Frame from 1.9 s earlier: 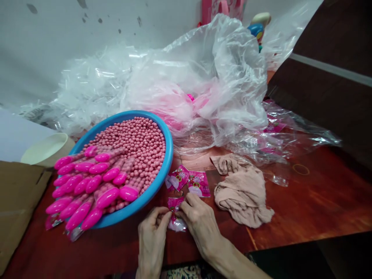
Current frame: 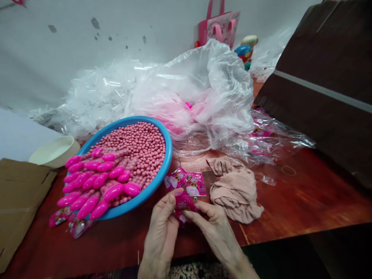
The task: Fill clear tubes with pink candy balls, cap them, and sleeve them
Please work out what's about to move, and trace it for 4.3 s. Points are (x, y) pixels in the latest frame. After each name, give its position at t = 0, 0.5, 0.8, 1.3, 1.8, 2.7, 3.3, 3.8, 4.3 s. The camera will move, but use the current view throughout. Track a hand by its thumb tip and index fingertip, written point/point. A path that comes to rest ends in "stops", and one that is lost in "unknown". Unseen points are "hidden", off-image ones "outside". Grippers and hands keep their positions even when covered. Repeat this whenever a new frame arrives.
clear candy tube with pink cap: (119, 169) (119, 169) (119, 169) (119, 169) (165, 176) (211, 192) (208, 201) (205, 207) (206, 205)
pink printed sleeve: (184, 206) (179, 206) (168, 207) (135, 216) (147, 205) (171, 183) (185, 180) (189, 178) (193, 182)
left hand: (177, 194)/(180, 192) (183, 201)/(180, 197) (175, 210)/(168, 211) (136, 218)/(141, 214) (151, 207)/(153, 203) (169, 175)/(167, 173) (178, 174)/(183, 176) (190, 173)/(192, 179) (206, 190)/(193, 179)
right hand: (185, 209)/(185, 221) (185, 211)/(182, 221) (185, 193)/(184, 205) (132, 167)/(124, 168) (164, 173)/(161, 171) (214, 192)/(207, 182) unknown

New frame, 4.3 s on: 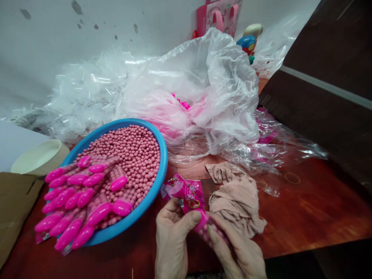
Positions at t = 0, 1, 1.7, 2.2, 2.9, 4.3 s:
clear candy tube with pink cap: (205, 228) (205, 219) (192, 218) (109, 259) hidden hidden
pink printed sleeve: (191, 200) (196, 203) (188, 211) hidden hidden hidden
pink printed sleeve: hidden (170, 223) (170, 223) (170, 223) (170, 223) (178, 225)
left hand: (205, 212)/(191, 196) (205, 213)/(205, 213) (200, 223)/(199, 224) (116, 243)/(112, 245) (163, 226)/(161, 222) (177, 216)/(175, 215)
right hand: (212, 234)/(207, 214) (215, 221)/(213, 200) (203, 224)/(197, 194) (220, 216)/(231, 198) (181, 224)/(182, 215) (188, 228)/(183, 229)

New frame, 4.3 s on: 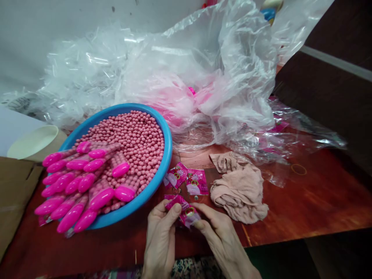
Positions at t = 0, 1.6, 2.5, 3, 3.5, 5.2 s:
clear candy tube with pink cap: (99, 163) (175, 186) (191, 217) (198, 230) (198, 224) (193, 230)
pink printed sleeve: (183, 212) (161, 222) (178, 214) (181, 207) (183, 206) (181, 209)
left hand: (182, 203)/(179, 202) (151, 204)/(155, 202) (175, 201)/(175, 201) (191, 214)/(185, 200) (190, 212)/(186, 205) (194, 215)/(204, 224)
right hand: (193, 215)/(187, 216) (173, 182)/(167, 170) unknown

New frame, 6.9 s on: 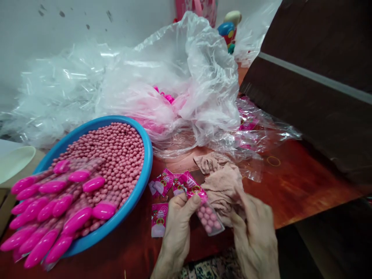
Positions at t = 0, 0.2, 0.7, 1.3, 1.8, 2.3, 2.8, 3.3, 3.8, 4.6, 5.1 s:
clear candy tube with pink cap: (207, 213) (210, 215) (197, 209) (195, 219) (200, 210) (207, 216) (206, 213) (203, 218) (201, 223) (192, 216) (192, 220)
pink printed sleeve: (192, 188) (191, 189) (180, 191) (182, 201) (187, 199) (192, 208) (189, 206) (184, 206) (182, 207) (179, 198) (180, 201)
left hand: (204, 191)/(207, 208) (201, 194)/(204, 210) (198, 198)/(193, 194) (199, 210)/(201, 209) (191, 204)/(193, 192) (181, 202)/(181, 214) (177, 202)/(177, 195) (193, 216)/(189, 205) (195, 217)/(194, 210) (185, 203)/(192, 206) (190, 210)/(198, 209)
right hand: (224, 208)/(223, 189) (225, 195)/(220, 187) (206, 218)/(198, 205) (203, 225)/(197, 216) (200, 213)/(199, 195) (208, 219)/(203, 205) (207, 218)/(202, 205) (199, 227)/(197, 207) (198, 231)/(196, 204) (196, 223)/(189, 217) (196, 225)/(190, 215)

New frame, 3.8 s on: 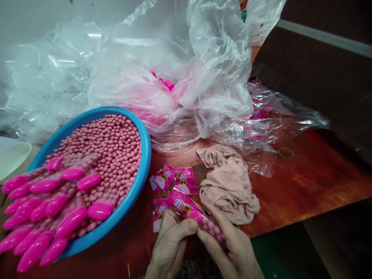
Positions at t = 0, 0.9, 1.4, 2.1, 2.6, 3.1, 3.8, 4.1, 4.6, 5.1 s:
clear candy tube with pink cap: (205, 223) (195, 215) (196, 220) (190, 214) (190, 215) (190, 213) (190, 209) (192, 214) (185, 217) (185, 220)
pink printed sleeve: (185, 205) (181, 196) (182, 199) (177, 195) (178, 198) (179, 199) (182, 193) (184, 197) (179, 196) (183, 200)
left hand: (199, 218)/(198, 210) (187, 203)/(195, 205) (193, 210)/(202, 208) (190, 208)/(194, 209) (191, 205)/(201, 208) (189, 210)/(195, 205) unknown
right hand: (202, 231)/(199, 201) (200, 222)/(192, 214) (200, 226)/(193, 213) (197, 222)/(190, 207) (195, 226)/(187, 214) (196, 219)/(187, 213) (193, 218)/(184, 211) (197, 222)/(187, 216) (186, 234)/(185, 226) (192, 243)/(193, 208)

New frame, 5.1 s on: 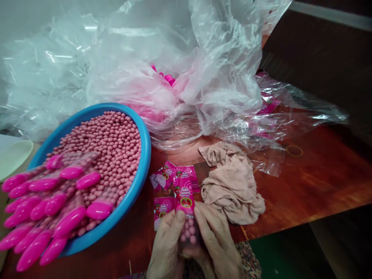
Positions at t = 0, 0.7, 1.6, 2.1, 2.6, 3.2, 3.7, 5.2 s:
clear candy tube with pink cap: (187, 221) (185, 219) (150, 274) outside outside (151, 258) (140, 262) (107, 268)
pink printed sleeve: (184, 200) (181, 208) (147, 274) outside outside (149, 258) (138, 262) (107, 268)
left hand: (187, 210)/(191, 223) (185, 221)/(195, 229) (111, 240)/(143, 232) (146, 235)/(163, 259) (158, 245)/(171, 274) (143, 258)/(138, 250) (121, 256)/(126, 247) (90, 262)/(101, 258)
right hand: (194, 244)/(195, 209) (196, 238)/(193, 220) (172, 271)/(162, 256) outside/(161, 273) outside (161, 262)/(155, 246) (148, 267)/(144, 248) outside/(124, 269)

